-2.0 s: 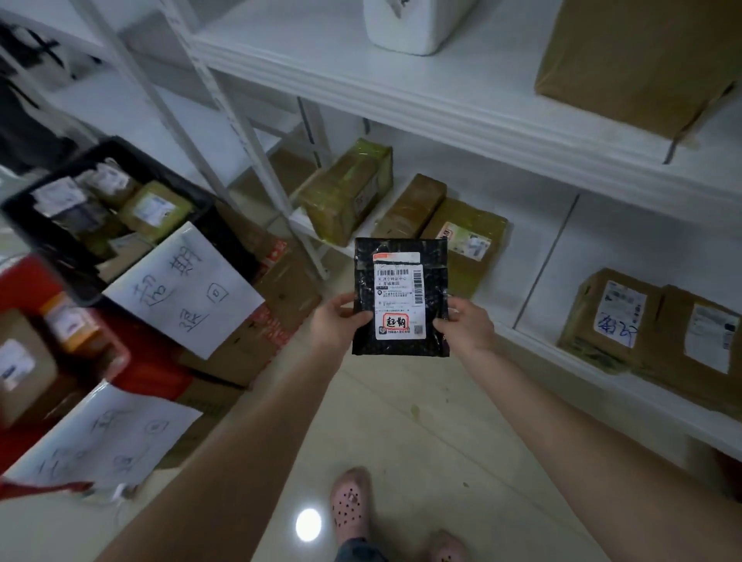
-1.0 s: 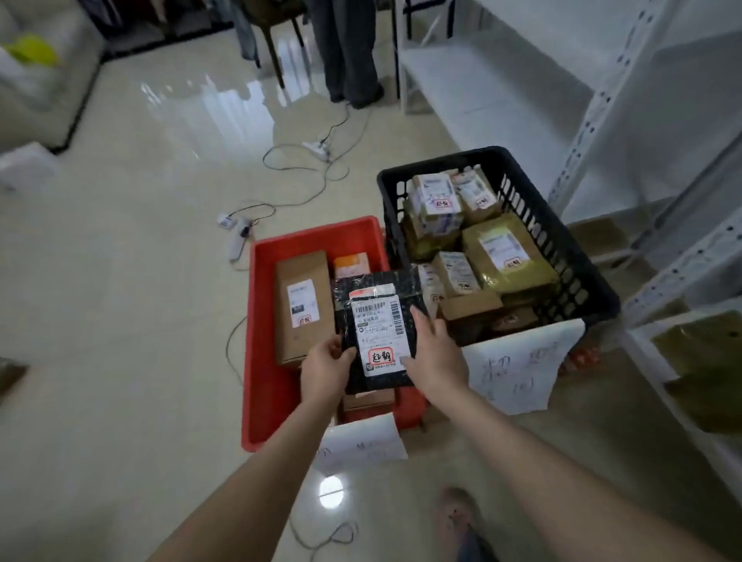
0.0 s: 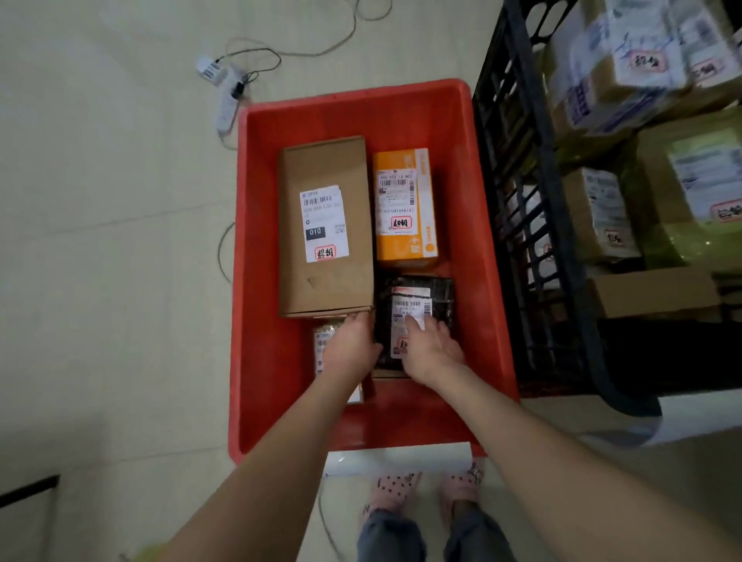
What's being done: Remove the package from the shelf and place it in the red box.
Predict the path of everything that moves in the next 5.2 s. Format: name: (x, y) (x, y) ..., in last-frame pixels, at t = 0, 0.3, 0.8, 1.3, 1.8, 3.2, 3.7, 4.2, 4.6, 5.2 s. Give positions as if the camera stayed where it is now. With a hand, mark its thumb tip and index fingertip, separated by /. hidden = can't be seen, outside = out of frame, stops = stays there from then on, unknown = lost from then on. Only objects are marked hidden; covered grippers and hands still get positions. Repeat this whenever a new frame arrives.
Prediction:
left hand: (375, 342)/(369, 317) (392, 319)/(392, 258) outside outside unknown
right hand: (405, 356)/(407, 313) (418, 318)/(425, 261) outside outside unknown

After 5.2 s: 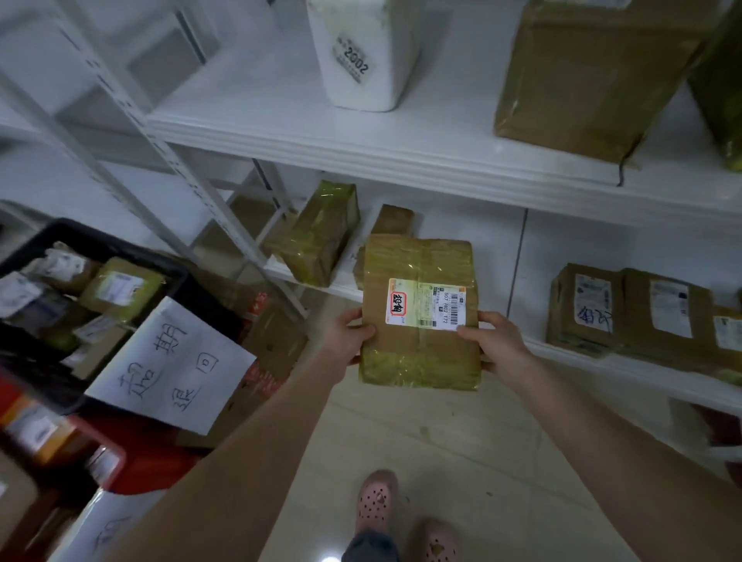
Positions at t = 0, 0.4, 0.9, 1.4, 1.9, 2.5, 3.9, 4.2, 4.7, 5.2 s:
wide flat box with yellow tape: (420, 311) (259, 314) outside outside outside (1, 430) outside stops
narrow brown cardboard box: (390, 226) (390, 226) (390, 226) (390, 226) (390, 226) (390, 226) (390, 226) (390, 226) (390, 226) (403, 249)
left hand: (371, 330)/(368, 312) (186, 341)/(182, 340) outside outside outside outside (235, 324)/(232, 263) (322, 319)/(319, 264) (360, 277)/(350, 250) (395, 273)/(396, 261)
right hand: (455, 330)/(466, 316) (281, 321)/(296, 301) outside outside outside (18, 462)/outside (260, 323)/(279, 280) (360, 324)/(378, 286) (373, 289)/(392, 266) (404, 270)/(415, 269)

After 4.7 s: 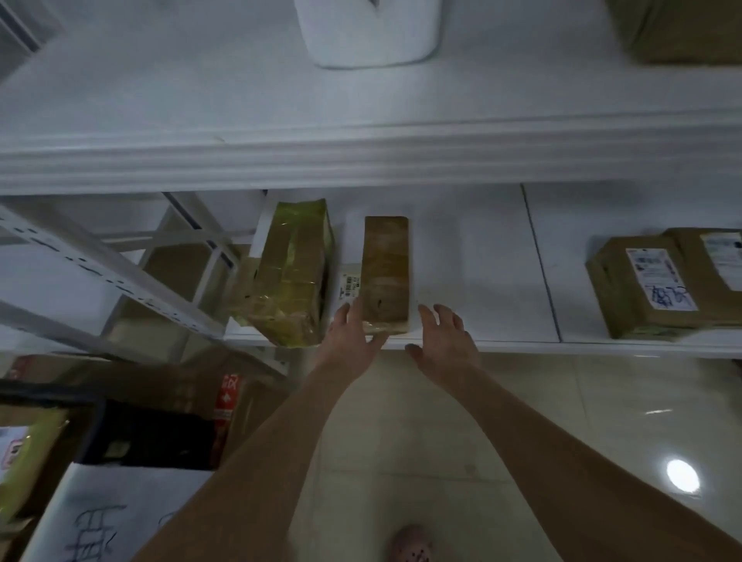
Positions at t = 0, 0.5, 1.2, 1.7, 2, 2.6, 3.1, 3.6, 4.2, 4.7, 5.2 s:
narrow brown cardboard box: (385, 273) (417, 270) (477, 279) (508, 290) (508, 313) (490, 325) (363, 396) outside hidden outside outside
left hand: (387, 329)/(356, 293) (424, 307)/(414, 289) (473, 302)/(458, 284) (503, 323)/(477, 308) (503, 336)/(471, 322) (473, 361)/(458, 333) (355, 446)/(326, 392) outside outside outside outside
right hand: (408, 340)/(422, 300) (436, 300)/(442, 293) (486, 318)/(500, 292) (517, 319)/(518, 309) (528, 353)/(526, 344) (506, 354)/(510, 331) (385, 416)/(382, 364) outside outside outside outside

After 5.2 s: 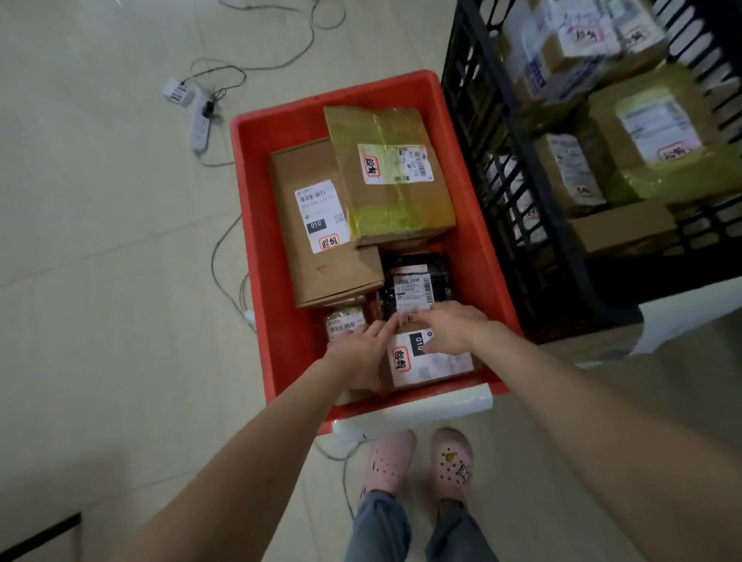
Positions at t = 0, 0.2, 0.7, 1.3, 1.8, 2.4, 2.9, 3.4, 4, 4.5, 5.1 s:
left hand: (386, 387)/(397, 310) (387, 365)/(388, 315) (401, 329)/(394, 261) (704, 342)/outside outside outside outside outside outside outside outside
right hand: (421, 346)/(407, 313) (422, 341)/(408, 317) (421, 317)/(427, 268) outside outside outside outside outside outside outside outside

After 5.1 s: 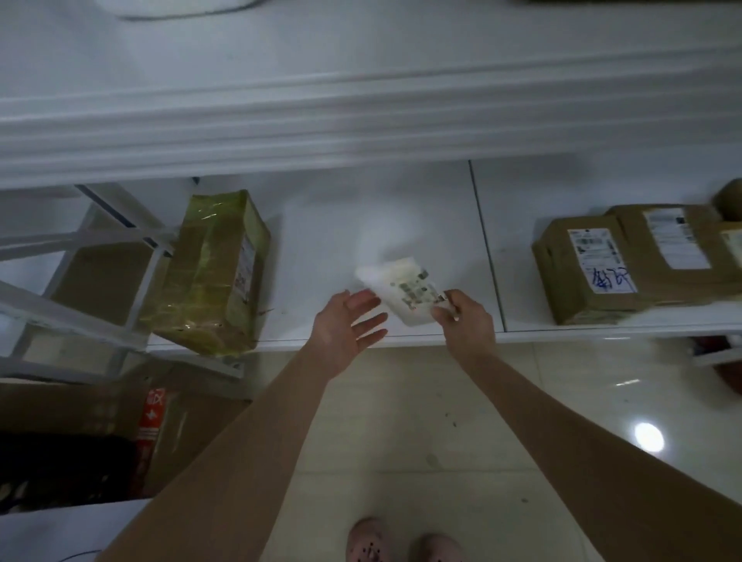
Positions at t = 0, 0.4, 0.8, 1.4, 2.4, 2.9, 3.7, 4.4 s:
small flat white packet: (405, 291) (463, 278) (475, 276) stops
long thick box with yellow tape: (213, 272) (213, 272) (213, 272) (217, 270) (364, 284) (368, 291) (358, 340) outside
left hand: (356, 295)/(379, 295) (457, 304)/(448, 293) (449, 309)/(426, 277) (196, 283)/(137, 273) (333, 307)/(331, 306) (340, 321)/(312, 299) (320, 364)/(320, 346) outside
right hand: (437, 307)/(433, 306) (480, 319)/(500, 280) (467, 323)/(488, 281) (237, 321)/(266, 281) (335, 334)/(330, 331) (373, 320)/(418, 286) (378, 367)/(391, 327) outside/(117, 479)

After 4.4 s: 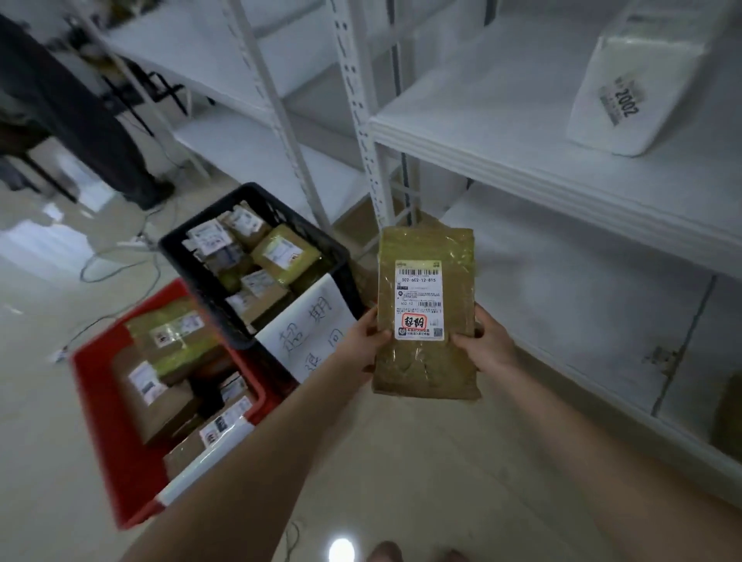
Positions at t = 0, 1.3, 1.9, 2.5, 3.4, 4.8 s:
long thick box with yellow tape: (425, 312) (120, 386) (157, 390) (160, 389) (145, 378) hidden
left hand: (392, 332)/(384, 307) (103, 395)/(112, 375) (163, 418)/(150, 384) (183, 403)/(153, 378) (183, 346)/(164, 300) (441, 324)/(446, 277)
right hand: (448, 330)/(455, 299) (161, 377)/(165, 354) (199, 402)/(173, 374) (206, 400)/(175, 376) (194, 341)/(193, 303) (464, 324)/(490, 295)

